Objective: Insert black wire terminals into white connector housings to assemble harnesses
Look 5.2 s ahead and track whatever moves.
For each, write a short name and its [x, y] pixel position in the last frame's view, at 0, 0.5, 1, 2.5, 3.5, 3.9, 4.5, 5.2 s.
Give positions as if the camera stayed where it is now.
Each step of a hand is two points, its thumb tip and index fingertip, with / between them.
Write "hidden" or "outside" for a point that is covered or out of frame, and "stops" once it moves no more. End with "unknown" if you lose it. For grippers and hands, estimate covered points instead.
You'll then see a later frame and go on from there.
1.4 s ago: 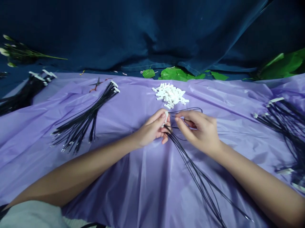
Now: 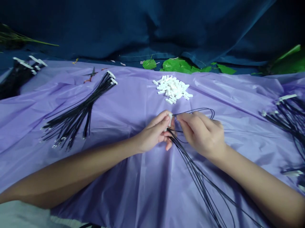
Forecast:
right hand: [185, 121]/[179, 118] [183, 122]/[176, 121] [181, 121]/[177, 119] [181, 141]/[176, 142] [186, 134]/[181, 132] [237, 91]/[230, 93] [224, 101]/[217, 107] [186, 118]/[185, 117]

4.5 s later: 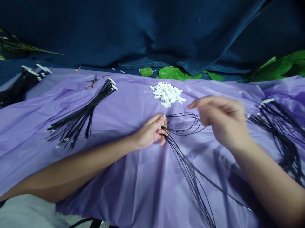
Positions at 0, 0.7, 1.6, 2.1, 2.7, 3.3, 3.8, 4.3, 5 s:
right hand: [204, 104]/[199, 109] [177, 119]/[177, 118] [175, 122]/[174, 120] [174, 123]/[172, 121] [173, 123]/[170, 120] [178, 129]/[173, 132] [176, 123]/[172, 123] [171, 132]/[167, 132] [171, 141]/[170, 140]

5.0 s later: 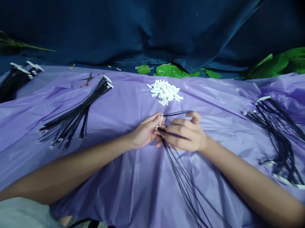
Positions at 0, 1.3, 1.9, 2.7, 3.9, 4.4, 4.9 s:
right hand: [168, 139]/[167, 138] [175, 119]/[175, 117] [173, 119]/[172, 119] [173, 120]/[172, 121] [172, 120]/[171, 118] [172, 121]/[169, 119] [171, 125]/[168, 119]

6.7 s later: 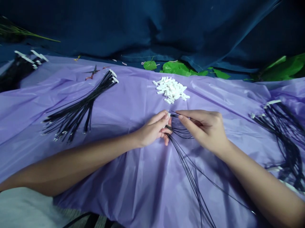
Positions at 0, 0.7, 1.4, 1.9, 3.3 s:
right hand: [183, 119]/[176, 115] [182, 121]/[179, 119] [181, 121]/[180, 119] [180, 121]/[181, 120] [179, 123]/[178, 122]

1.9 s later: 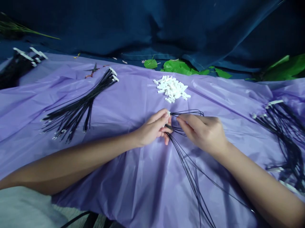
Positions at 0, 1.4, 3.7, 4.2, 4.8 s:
black wire harness with white connectors: [171, 134] [172, 135] [171, 125] [171, 126] [171, 129]
left hand: [172, 114]/[168, 123] [174, 116]/[170, 124] [167, 108]/[165, 114] stops

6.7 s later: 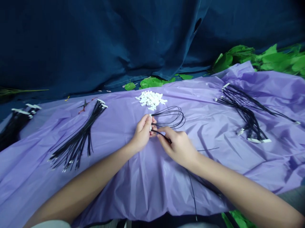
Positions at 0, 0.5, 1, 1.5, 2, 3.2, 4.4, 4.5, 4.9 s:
black wire harness with white connectors: [158, 130] [151, 127] [152, 128] [152, 129] [150, 128] [137, 124] [164, 128] stops
left hand: [153, 116]/[154, 122] [147, 113]/[149, 119] [148, 113]/[150, 121] [148, 114]/[150, 121] [147, 114]/[149, 120] [135, 110]/[135, 115] [165, 131]/[164, 122] [167, 132]/[166, 125] [163, 127]/[163, 119]
right hand: [161, 136]/[158, 132] [156, 150]/[152, 139] [156, 149]/[152, 140] [154, 150]/[150, 140] [154, 154]/[149, 148] [159, 156]/[153, 156] [171, 129]/[166, 130] [171, 130]/[167, 130] [170, 136]/[163, 136]

